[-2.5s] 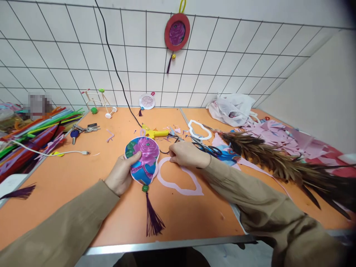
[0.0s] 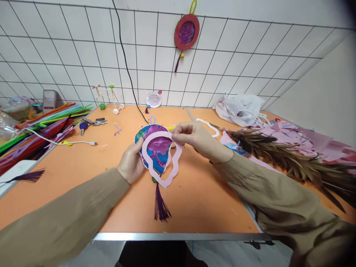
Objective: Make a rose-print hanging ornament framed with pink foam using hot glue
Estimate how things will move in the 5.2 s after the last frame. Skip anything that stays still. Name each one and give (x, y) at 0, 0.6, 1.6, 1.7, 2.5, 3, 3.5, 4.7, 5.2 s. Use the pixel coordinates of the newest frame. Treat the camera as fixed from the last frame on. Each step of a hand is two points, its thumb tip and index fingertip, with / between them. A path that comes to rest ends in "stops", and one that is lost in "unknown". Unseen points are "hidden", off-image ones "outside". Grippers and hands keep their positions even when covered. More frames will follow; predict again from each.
rose-print ornament with tassel: (155, 148) (146, 141) (143, 137) (142, 138) (145, 145) (145, 140) (149, 139) (152, 132) (167, 116)
pink foam frame: (162, 157) (179, 170) (179, 171) (178, 170) (179, 177) (190, 156) (148, 140) (151, 132) (167, 112)
left hand: (148, 135)/(155, 136) (133, 131)/(142, 126) (146, 134)/(144, 131) (146, 134)/(144, 131) (146, 135)/(145, 135) (146, 133)/(147, 134) (145, 131)/(152, 133) (126, 110)/(145, 118) (164, 87)/(167, 101)
right hand: (171, 138)/(177, 141) (176, 144)/(171, 145) (162, 149)/(171, 155) (171, 149)/(175, 151) (179, 155)/(172, 152) (189, 130)/(181, 128) (160, 118)/(157, 119) (161, 114)/(164, 116) (180, 96)/(182, 98)

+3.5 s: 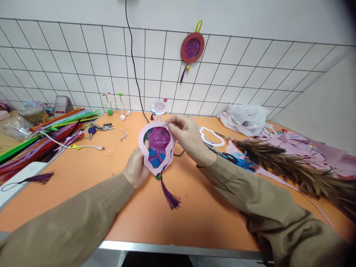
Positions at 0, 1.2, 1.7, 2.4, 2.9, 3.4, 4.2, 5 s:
rose-print ornament with tassel: (157, 145) (160, 139) (176, 124) (182, 127) stops
pink foam frame: (157, 147) (161, 139) (178, 121) (184, 129) (186, 127) (185, 124) (187, 124) (187, 127)
left hand: (154, 137)/(160, 139) (137, 118)/(154, 125) (175, 98)/(176, 110) (189, 115)/(176, 124) (190, 116)/(176, 125) unknown
right hand: (168, 125)/(166, 126) (171, 122)/(174, 124) (190, 106)/(192, 108) (190, 109)/(194, 111) (192, 102)/(196, 105) (192, 104)/(197, 106) (191, 102)/(198, 106) (193, 100)/(197, 106)

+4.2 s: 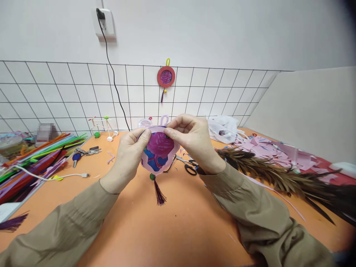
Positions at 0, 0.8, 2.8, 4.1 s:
rose-print ornament with tassel: (159, 149) (159, 151) (160, 148) (154, 157)
pink foam frame: (159, 150) (159, 152) (160, 149) (155, 158)
left hand: (158, 128)/(152, 145) (157, 126)/(153, 147) (150, 130)/(157, 145) (158, 132)/(157, 142)
right hand: (162, 129)/(168, 131) (164, 127)/(168, 132) (166, 124)/(171, 130) (158, 134)/(165, 139)

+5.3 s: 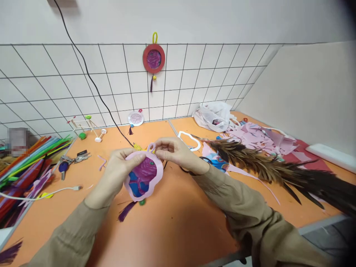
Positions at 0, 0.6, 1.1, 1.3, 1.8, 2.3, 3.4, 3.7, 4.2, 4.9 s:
rose-print ornament with tassel: (142, 175) (153, 162) (149, 159) (149, 158) (150, 161) (149, 160) (145, 157) (144, 154) (141, 150) (148, 156)
pink foam frame: (143, 176) (154, 162) (149, 158) (149, 158) (150, 162) (149, 161) (157, 161) (163, 193) (169, 188) (169, 190)
left hand: (150, 155)/(145, 162) (157, 146)/(153, 155) (153, 144)/(151, 150) (153, 144)/(151, 149) (155, 146)/(154, 150) (154, 147)/(153, 147) (141, 139)/(142, 146) (139, 137)/(139, 145) (134, 133)/(135, 145) (148, 140)/(149, 152)
right hand: (151, 155)/(152, 154) (161, 139)/(162, 141) (157, 147)/(159, 150) (156, 148)/(158, 150) (156, 147)/(159, 152) (159, 145)/(160, 149) (161, 148)/(164, 151) (158, 174)/(163, 172) (161, 171)/(165, 171) (156, 146)/(161, 152)

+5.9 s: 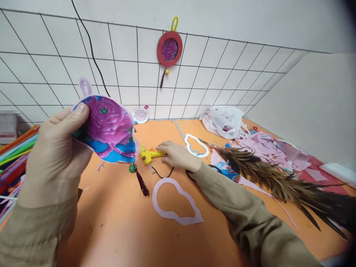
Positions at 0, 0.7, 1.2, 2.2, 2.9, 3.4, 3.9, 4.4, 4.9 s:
rose-print ornament with tassel: (108, 131) (131, 142) (136, 150) (140, 141) (140, 144) (138, 144) (149, 159) (160, 146) (161, 147)
yellow hot glue gun: (152, 154) (185, 111) hidden hidden (201, 121) (201, 121) (186, 128) (197, 120) (192, 122)
left hand: (88, 107)/(94, 109) (131, 123)/(128, 133) (135, 126)/(134, 137) (141, 128)/(142, 139) (137, 127)/(140, 137) (130, 125)/(135, 134) (153, 137)/(147, 151) (151, 135)/(147, 149) (153, 142)/(151, 147)
right hand: (162, 158)/(156, 154) (194, 125)/(177, 122) (201, 142)/(176, 139) (172, 156)/(166, 158) (178, 133)/(181, 115) (175, 134)/(176, 120) (166, 145)/(166, 126) (175, 134)/(178, 121) (175, 134)/(179, 121)

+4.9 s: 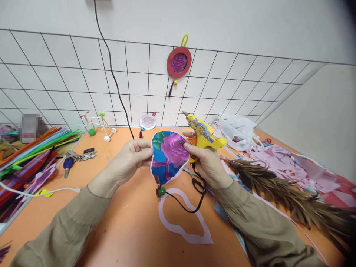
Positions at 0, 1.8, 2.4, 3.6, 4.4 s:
rose-print ornament with tassel: (169, 155) (173, 149) (168, 160) (171, 167) (166, 163)
yellow hot glue gun: (202, 134) (205, 135) (211, 144) (198, 158) (195, 159)
right hand: (183, 142)/(186, 130) (189, 142)/(191, 144) (188, 149)/(189, 150) (187, 153)/(179, 136) (183, 158)/(175, 137)

